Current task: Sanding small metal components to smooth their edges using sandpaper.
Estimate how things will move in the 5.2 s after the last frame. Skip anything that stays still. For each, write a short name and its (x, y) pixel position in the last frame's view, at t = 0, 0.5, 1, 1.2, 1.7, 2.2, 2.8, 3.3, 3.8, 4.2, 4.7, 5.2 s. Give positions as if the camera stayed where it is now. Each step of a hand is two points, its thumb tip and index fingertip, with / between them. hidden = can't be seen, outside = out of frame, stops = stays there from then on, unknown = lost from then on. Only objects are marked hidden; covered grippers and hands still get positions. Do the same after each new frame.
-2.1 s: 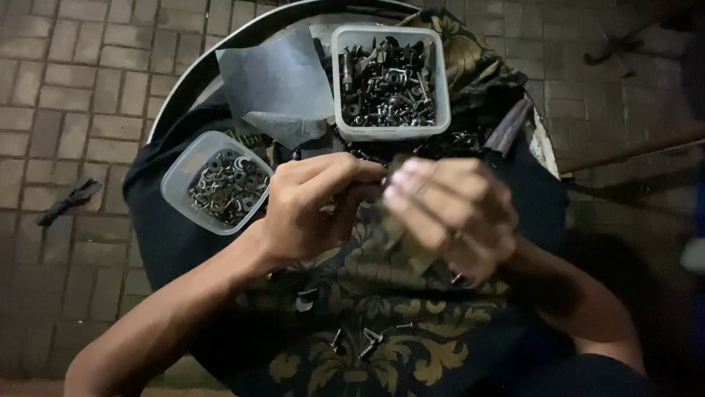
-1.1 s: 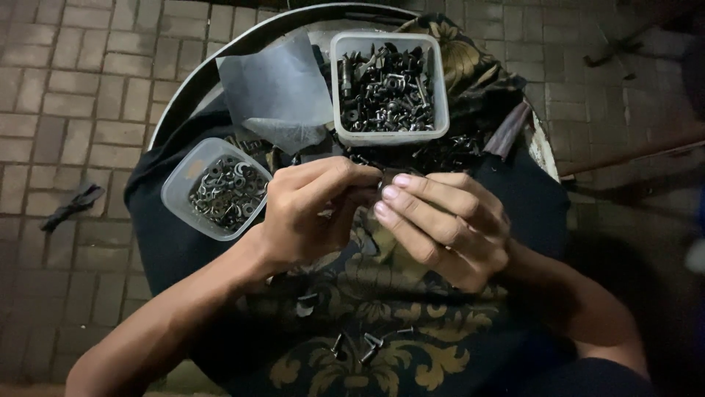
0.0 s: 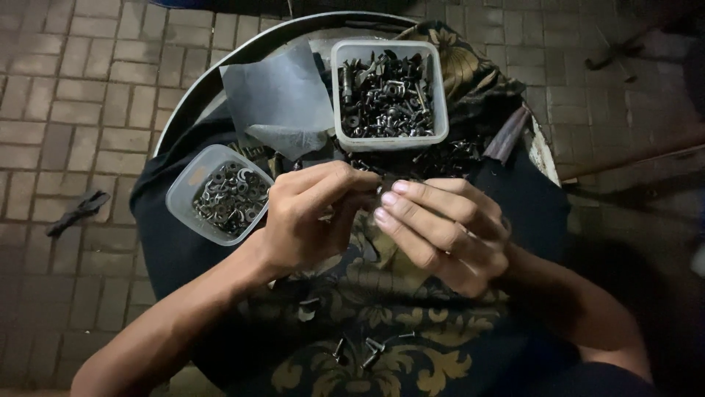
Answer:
folded olive-brown sandpaper: (403, 227) (402, 228) (406, 227) (406, 232) (404, 244) (407, 224) (409, 234) (411, 236) (406, 233) (405, 237) (416, 233) (409, 232)
right hand: (382, 210)/(381, 212) (379, 203)/(383, 207) (387, 203)/(388, 202) (376, 225)/(390, 206) (381, 207)/(383, 212) (376, 217)/(384, 205) (387, 206)/(389, 205) (380, 213)/(390, 213) (383, 208)/(386, 212) (385, 213)/(385, 217) (391, 214)/(400, 206) (386, 212)/(390, 210)

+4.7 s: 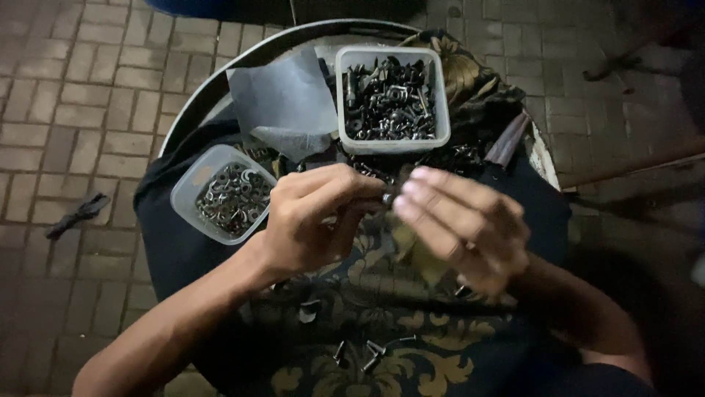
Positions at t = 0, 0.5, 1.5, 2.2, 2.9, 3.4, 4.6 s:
small silver round-head screw: (387, 198) (385, 193) (388, 194) (380, 175) (378, 173) (382, 178) hidden
folded olive-brown sandpaper: (419, 232) (411, 231) (417, 237) (409, 220) (402, 229) (407, 220) (404, 241)
left hand: (357, 191)/(380, 193) (372, 185)/(380, 188) (372, 187)/(383, 186) (352, 174)/(373, 173) (360, 171)/(370, 170) (363, 172)/(374, 179) (361, 181)/(381, 185)
right hand: (394, 213)/(402, 204) (389, 211)/(393, 209) (395, 230)/(408, 231) (390, 199)/(393, 190) (374, 199)/(372, 200) (391, 187)/(384, 183) (378, 205)/(378, 211)

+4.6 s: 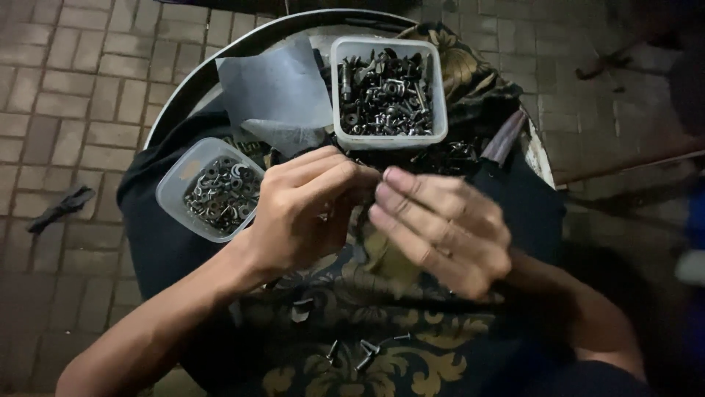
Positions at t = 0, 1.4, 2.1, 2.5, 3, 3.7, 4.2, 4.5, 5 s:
small silver round-head screw: hidden (354, 308) (379, 171) (378, 179) (366, 168) (373, 170) (366, 173) (368, 180) (373, 185)
folded olive-brown sandpaper: (401, 243) (442, 362) (413, 223) (408, 228) (401, 212) (395, 227) (402, 225) (396, 227) (398, 253)
left hand: (357, 180)/(377, 184) (337, 319)/(347, 312) (365, 179)/(377, 173) (348, 183)/(371, 177) (348, 167)/(369, 163) (351, 165)/(375, 172) (351, 165)/(357, 178) (355, 176)/(361, 182) (360, 181)/(383, 184)
right hand: (374, 205)/(374, 211) (485, 368)/(419, 324) (400, 200)/(386, 176) (409, 219)/(381, 192) (434, 220)/(364, 181) (384, 208)/(367, 184) (386, 191)/(384, 189) (382, 210)/(369, 193) (395, 223)/(369, 209)

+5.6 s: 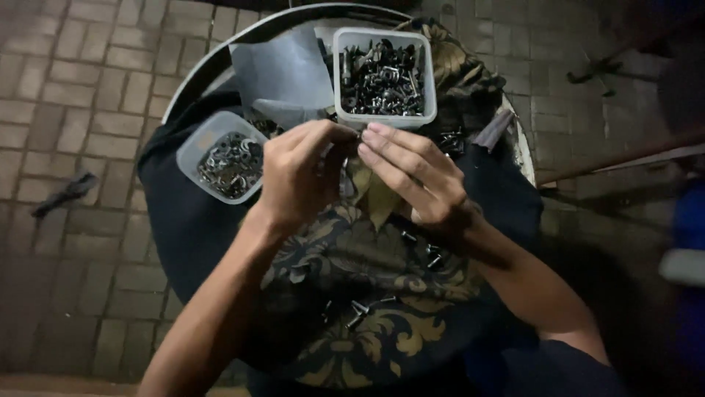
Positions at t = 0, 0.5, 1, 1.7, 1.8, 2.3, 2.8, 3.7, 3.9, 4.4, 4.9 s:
small silver round-head screw: (359, 136) (363, 138) (383, 135) (390, 137) (387, 137) (375, 140) (380, 157) (379, 172) (378, 167) (383, 175) (384, 171)
folded olive-brown sandpaper: (378, 187) (379, 184) (398, 197) (405, 191) (404, 189) (406, 187) (394, 189) (427, 172) (440, 182) (428, 192) (430, 192)
left hand: (351, 134)/(360, 141) (347, 137)/(364, 139) (372, 131)/(388, 134) (383, 138)/(393, 143) (380, 138)/(386, 140) (368, 145)/(368, 147) (369, 160)/(376, 160) (368, 164)/(374, 171) (374, 170)/(380, 164) (378, 178)/(382, 175) (375, 173)/(384, 161)
right hand: (386, 170)/(354, 149) (379, 172)/(358, 151) (405, 186)/(377, 150) (399, 197)/(384, 156) (391, 199)/(388, 149) (393, 156)/(395, 148) (384, 169)/(384, 163) (406, 172)/(429, 137) (433, 152)/(434, 146) (411, 172)/(413, 158) (406, 185)/(409, 159)

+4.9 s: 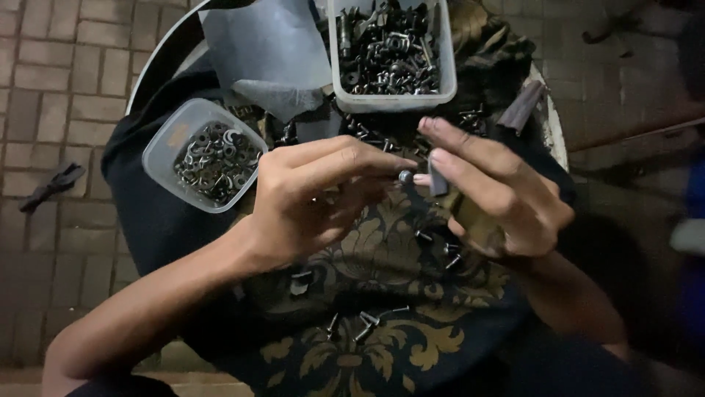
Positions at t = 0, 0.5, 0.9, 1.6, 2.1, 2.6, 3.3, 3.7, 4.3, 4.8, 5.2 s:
small silver round-head screw: (404, 176) (387, 140) (389, 144) (389, 144) (392, 155) (387, 149) (394, 153) (392, 149) (392, 156) (398, 166) (393, 160)
folded olive-brown sandpaper: (468, 204) (453, 191) (466, 169) (467, 168) (472, 174) (460, 158) (495, 126) (493, 126) (460, 167) (476, 158) (470, 162)
left hand: (391, 178)/(405, 165) (390, 161)/(383, 159) (393, 164)/(388, 151) (393, 162)/(392, 173) (394, 171)/(390, 190) (389, 168)/(389, 181) (395, 172)/(390, 192) (393, 166)/(390, 184) (393, 174)/(392, 181) (399, 185)/(396, 186) (396, 179)/(389, 177)
right hand: (434, 195)/(437, 159) (431, 218)/(430, 157) (422, 191)/(430, 167) (450, 194)/(427, 170) (408, 209)/(422, 180) (389, 202)/(401, 173) (427, 171)/(452, 136) (443, 171)/(453, 146) (393, 189)/(386, 194) (400, 177)/(409, 180) (388, 201)/(402, 191)

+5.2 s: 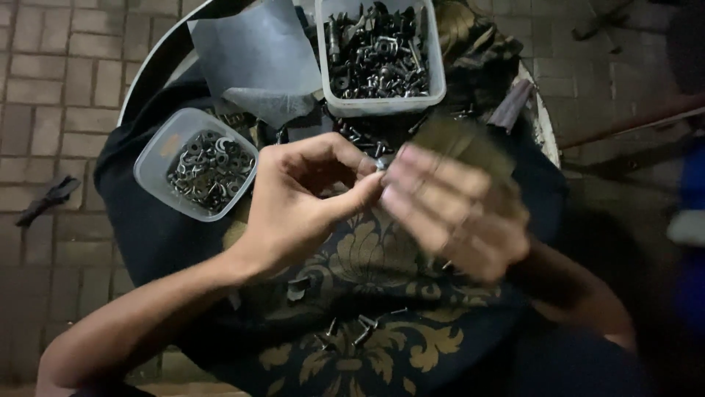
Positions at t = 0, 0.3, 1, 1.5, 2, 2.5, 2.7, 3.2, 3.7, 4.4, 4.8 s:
small silver round-head screw: (381, 164) (380, 164) (376, 164) (380, 165) (383, 156) (387, 166) (372, 141) (384, 162) (384, 158) (386, 158) (380, 159)
folded olive-brown sandpaper: (457, 163) (455, 151) (448, 180) (470, 165) (449, 141) (421, 144) (422, 142) (427, 143) (457, 135) (442, 151) (435, 151)
left hand: (385, 183)/(378, 181) (383, 179)/(374, 177) (380, 188)/(376, 180) (386, 183)/(380, 190) (389, 176)/(384, 180) (390, 177)/(382, 167) (380, 156)/(377, 160) (393, 178)/(384, 178) (375, 165)/(379, 160) (381, 169)/(381, 167) (374, 163)/(378, 161)
right hand: (378, 205)/(391, 194) (381, 188)/(393, 181) (391, 187)/(379, 199) (392, 164)/(413, 182) (426, 150)/(409, 154) (396, 172)/(400, 166) (426, 153)/(403, 155) (418, 170)/(403, 160) (444, 161)/(425, 161) (428, 231)/(394, 167) (424, 223)/(391, 170)

